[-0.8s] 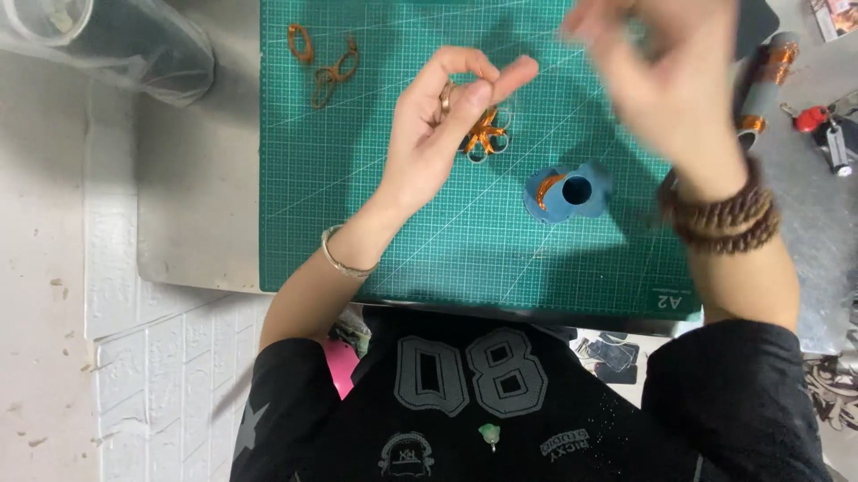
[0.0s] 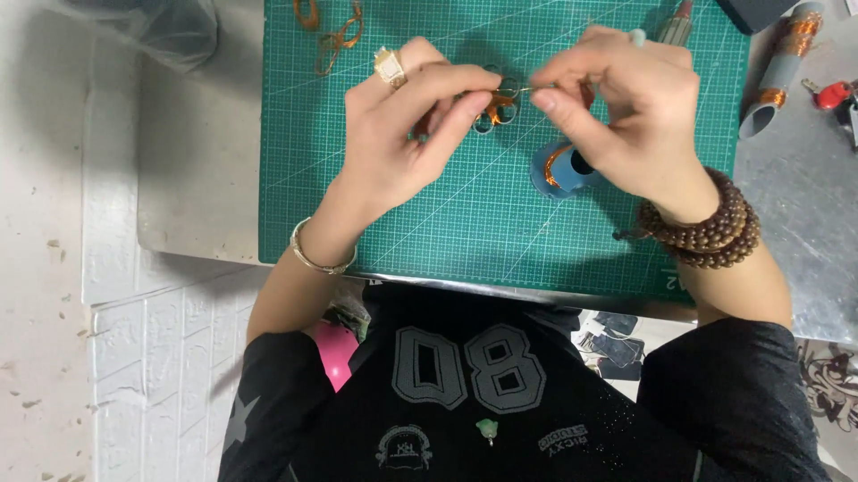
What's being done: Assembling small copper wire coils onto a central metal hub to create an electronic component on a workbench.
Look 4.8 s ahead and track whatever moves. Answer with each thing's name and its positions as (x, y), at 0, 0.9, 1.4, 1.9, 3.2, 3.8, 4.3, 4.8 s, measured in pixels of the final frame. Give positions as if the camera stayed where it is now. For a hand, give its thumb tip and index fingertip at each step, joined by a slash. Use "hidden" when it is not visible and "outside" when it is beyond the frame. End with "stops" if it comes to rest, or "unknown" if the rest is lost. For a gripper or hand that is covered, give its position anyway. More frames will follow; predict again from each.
grey tube hub wound with copper wire: (493, 104) (493, 104) (493, 104) (493, 104) (493, 104) (488, 100) (493, 104) (476, 108)
thin copper wire strand: (517, 90) (548, 76) (534, 99) (548, 75) hidden hidden hidden hidden
left hand: (483, 92)/(495, 86) (550, 107)/(542, 79) (523, 110)/(527, 116) (499, 78)/(509, 52) unknown
right hand: (536, 91)/(538, 82) (564, 89)/(563, 83) (548, 110)/(549, 97) (564, 84)/(566, 80) unknown

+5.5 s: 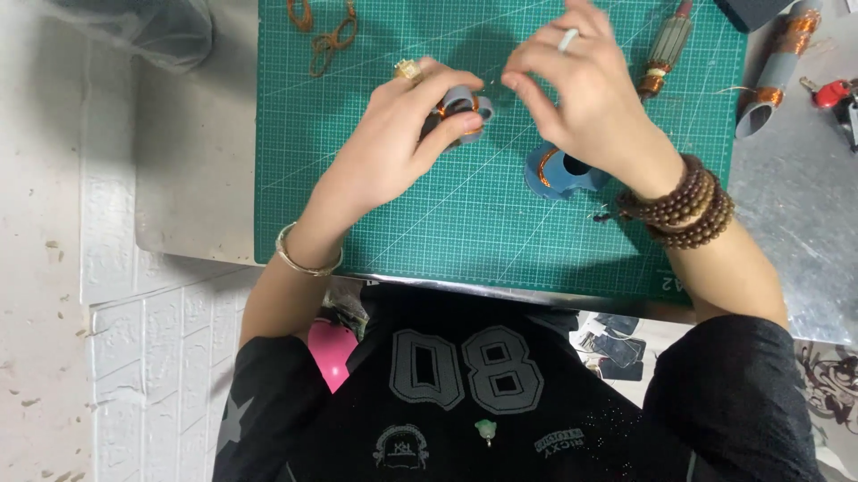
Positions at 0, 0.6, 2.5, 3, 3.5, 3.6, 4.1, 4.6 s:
grey tube hub wound with copper wire: (463, 112) (461, 44) (484, 107) (486, 101) (468, 83) (460, 72) (418, 34) (465, 108)
thin copper wire strand: (497, 80) (486, 99) hidden hidden hidden hidden (460, 80) (491, 84)
left hand: (476, 117)/(479, 95) (436, 31)/(460, 2) (483, 82)/(495, 81) (484, 82)/(493, 76) (466, 69)/(472, 65) (455, 63)/(455, 52) (406, 30)/(403, 24) (453, 66)/(475, 91)
right hand: (500, 77)/(511, 81) (492, 99)/(485, 124) unknown

